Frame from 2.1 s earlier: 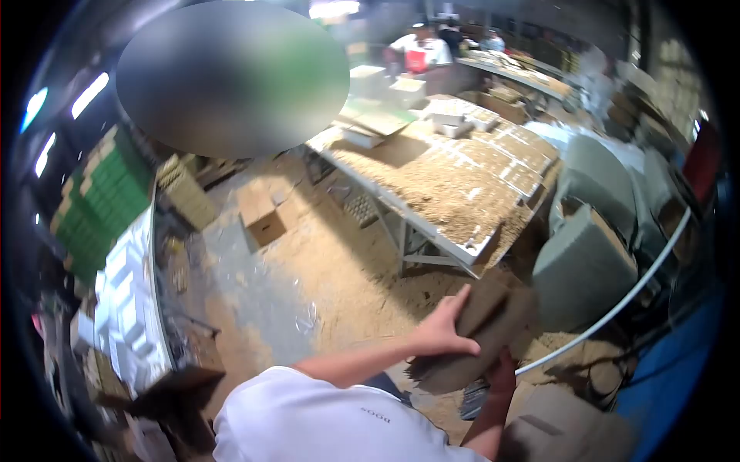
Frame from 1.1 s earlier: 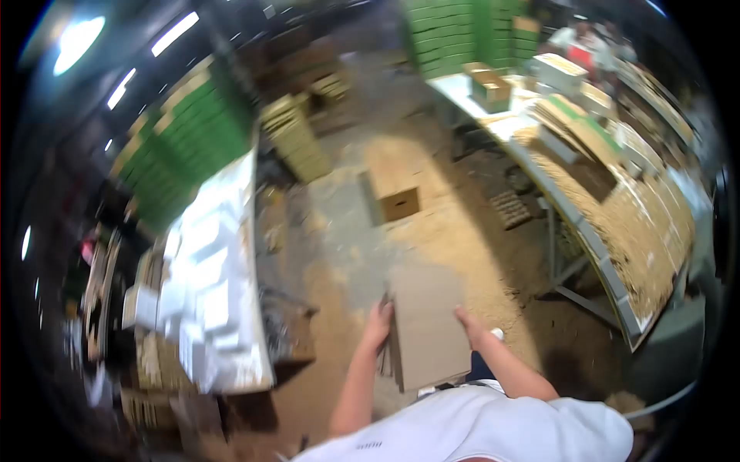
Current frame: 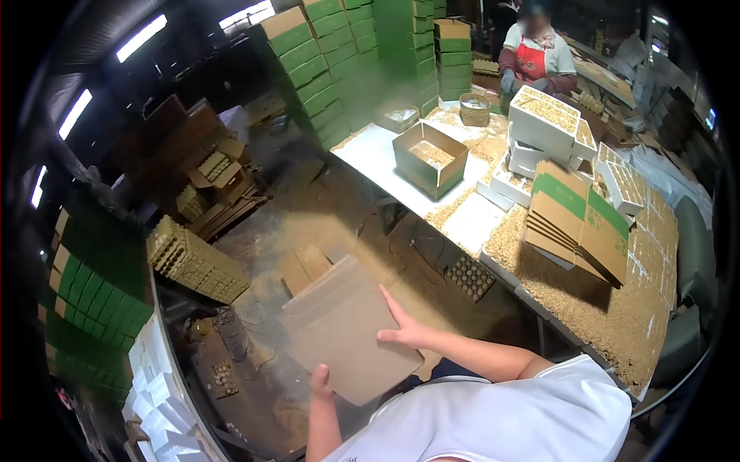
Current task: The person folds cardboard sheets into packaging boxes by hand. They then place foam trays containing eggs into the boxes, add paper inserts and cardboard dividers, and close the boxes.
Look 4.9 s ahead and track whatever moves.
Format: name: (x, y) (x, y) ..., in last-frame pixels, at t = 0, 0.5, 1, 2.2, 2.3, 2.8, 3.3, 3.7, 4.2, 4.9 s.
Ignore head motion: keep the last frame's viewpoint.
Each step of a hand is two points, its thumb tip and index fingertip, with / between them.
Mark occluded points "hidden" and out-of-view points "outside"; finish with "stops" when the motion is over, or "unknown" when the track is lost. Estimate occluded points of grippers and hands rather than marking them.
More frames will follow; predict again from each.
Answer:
stack of brown cardboard sheets: (350, 330) (361, 194) (355, 138) (366, 139) (369, 130) stops
single brown cardboard divider: hidden hidden hidden hidden hidden (368, 137) (369, 128) (371, 118) (429, 145) (432, 167)
left hand: (320, 366)/(326, 344) (343, 210)/(335, 195) (343, 155)/(344, 141) (347, 145)/(354, 140) (351, 134)/(358, 132) (362, 119)/(356, 116) (369, 134)/(362, 124) (357, 121)/(358, 118) (412, 129)/(427, 127) (423, 158)/(431, 156)
right hand: (375, 339)/(383, 290) (385, 207)/(397, 173) (369, 146)/(386, 117) (363, 133)/(379, 118) (363, 128)/(380, 118) (371, 121)/(381, 134) (398, 189)/(402, 194) (436, 200)/(437, 203) (459, 209)/(461, 210) (458, 196)/(463, 199)

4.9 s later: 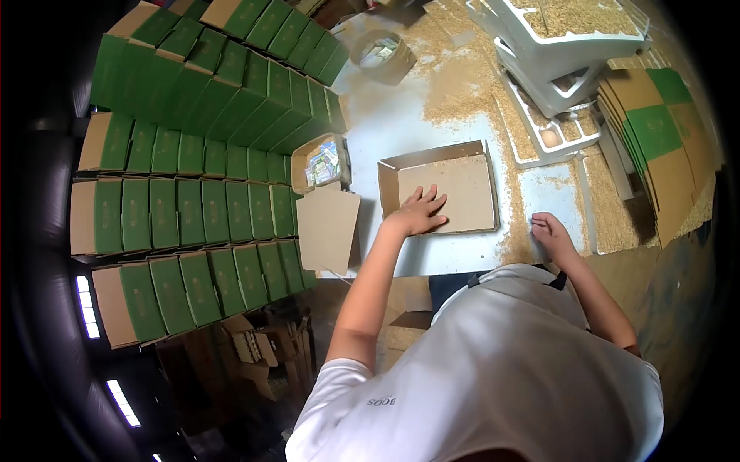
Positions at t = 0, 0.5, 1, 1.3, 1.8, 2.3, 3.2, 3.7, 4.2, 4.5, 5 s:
green box packed with egg tray: (438, 191) (427, 187) (418, 188) (407, 190) (420, 192) (428, 191) (425, 191) (424, 163) (433, 146) stops
left hand: (441, 220)/(440, 197) (402, 193)/(387, 174) (399, 207)/(389, 161) (397, 209)/(386, 155) (412, 205)/(403, 184) (423, 228)/(413, 185) (417, 240)/(408, 181) (425, 206)/(401, 156) (426, 189)/(409, 137) (433, 183)/(410, 137) (440, 185)/(414, 139)
right hand: (534, 227)/(534, 217) (469, 191)/(488, 173) (445, 189)/(447, 144) (438, 181)/(415, 146) (413, 234)/(434, 201) (429, 193)/(435, 163) (425, 225)/(432, 186) (384, 259)/(355, 300) (381, 319)/(371, 295) (350, 334)/(342, 324) (362, 332)/(355, 319)

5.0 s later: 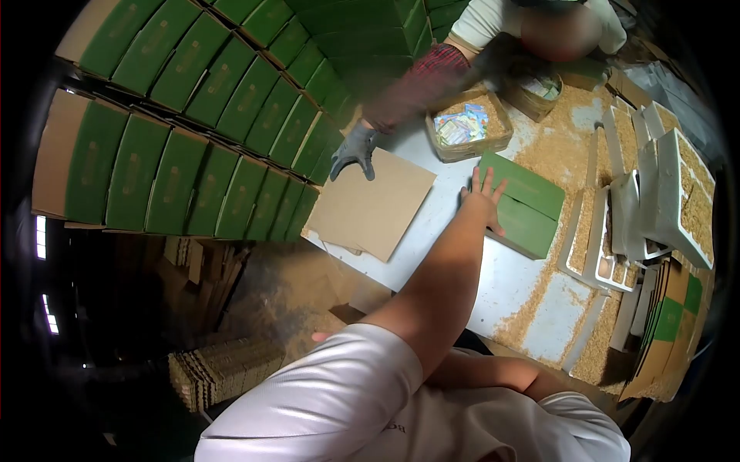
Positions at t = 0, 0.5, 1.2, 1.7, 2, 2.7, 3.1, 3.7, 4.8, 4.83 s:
green box packed with egg tray: (519, 204) (518, 205) (520, 204) (532, 226) stops
left hand: (499, 240)/(502, 180) (499, 239)/(502, 181) (507, 242)/(508, 184) (519, 267)/(521, 207) (525, 266)/(519, 209) (528, 265)/(518, 210) (528, 265)/(516, 210) (530, 265)/(517, 210) (518, 275)/(522, 211) (515, 274)/(523, 212)
right hand: (368, 358)/(356, 332) (367, 352)/(356, 329) (381, 340)/(379, 317) (386, 375)/(369, 358) (381, 359)/(333, 383) (340, 362)/(314, 384) (346, 350)/(326, 369) (349, 318)/(329, 339) (539, 299)/(533, 302) (547, 303)/(542, 307)

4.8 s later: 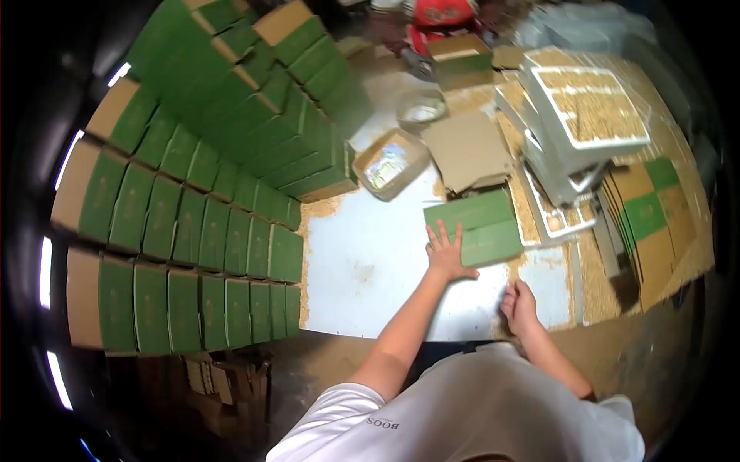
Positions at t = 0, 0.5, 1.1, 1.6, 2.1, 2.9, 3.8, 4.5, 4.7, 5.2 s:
green box packed with egg tray: (473, 230) (452, 240) (364, 234) (322, 215) stops
left hand: (475, 276)/(456, 225) (439, 282)/(431, 242) (329, 340)/(326, 338) (350, 400)/(351, 405) (346, 327)/(342, 336) (379, 334)/(378, 331) (392, 336)/(386, 329) (390, 328)/(387, 326) stops
right hand: (514, 283)/(511, 288) (537, 276)/(542, 266) (391, 266)/(388, 240) (351, 240)/(345, 217) (442, 292)/(441, 292) (547, 329)/(550, 323) (562, 356)/(562, 359) (647, 272)/(669, 258) (635, 273)/(656, 256) (637, 281)/(651, 260)

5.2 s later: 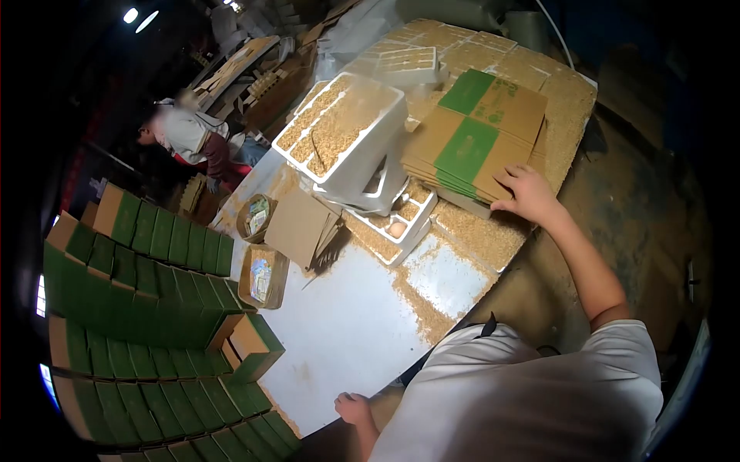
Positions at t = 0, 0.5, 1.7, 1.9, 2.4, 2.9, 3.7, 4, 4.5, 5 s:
flat green and brown box blank: (478, 131) (478, 133) (517, 145) (526, 148) (410, 274) (405, 303) (396, 289) (403, 284) (404, 306) (362, 309)
left hand: (353, 396)/(348, 396) (349, 394)/(346, 395) (367, 379)/(342, 371) (344, 375)/(315, 364) (322, 373)/(261, 344) (346, 338)/(341, 324) (352, 323)/(356, 310) (366, 338)/(363, 324) (346, 428)/(338, 421) (342, 440)/(342, 437)
right hand: (496, 207)/(498, 176) (513, 192)/(507, 176) (668, 199)/(674, 192) (681, 238)/(687, 227) (513, 366)/(519, 362) (470, 290)/(461, 297) (419, 305)/(401, 291) (401, 313)/(396, 311) (423, 331)/(407, 328) (377, 324)/(344, 322)

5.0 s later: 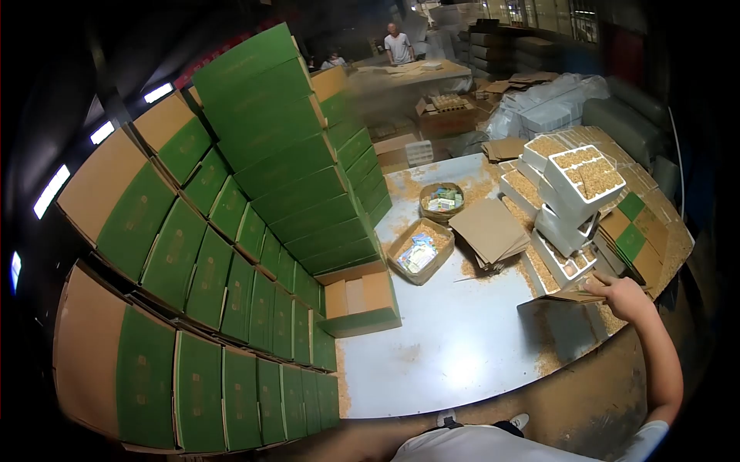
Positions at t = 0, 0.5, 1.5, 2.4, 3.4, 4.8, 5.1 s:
flat green and brown box blank: (569, 300) (587, 348) (577, 331) (573, 352) (556, 379) (524, 341) (524, 327)
left hand: (389, 439)/(385, 436) (396, 446)/(398, 444) outside/(370, 459) (438, 411)/(436, 405) (541, 367)/(537, 362) (502, 321)/(477, 308) (489, 345)/(490, 337)
right hand: (608, 298)/(588, 291) (622, 355)/(602, 359) (608, 345)/(589, 341) (611, 391)/(609, 372) (555, 435)/(556, 423) (534, 330)/(521, 330) (542, 290)/(529, 282)

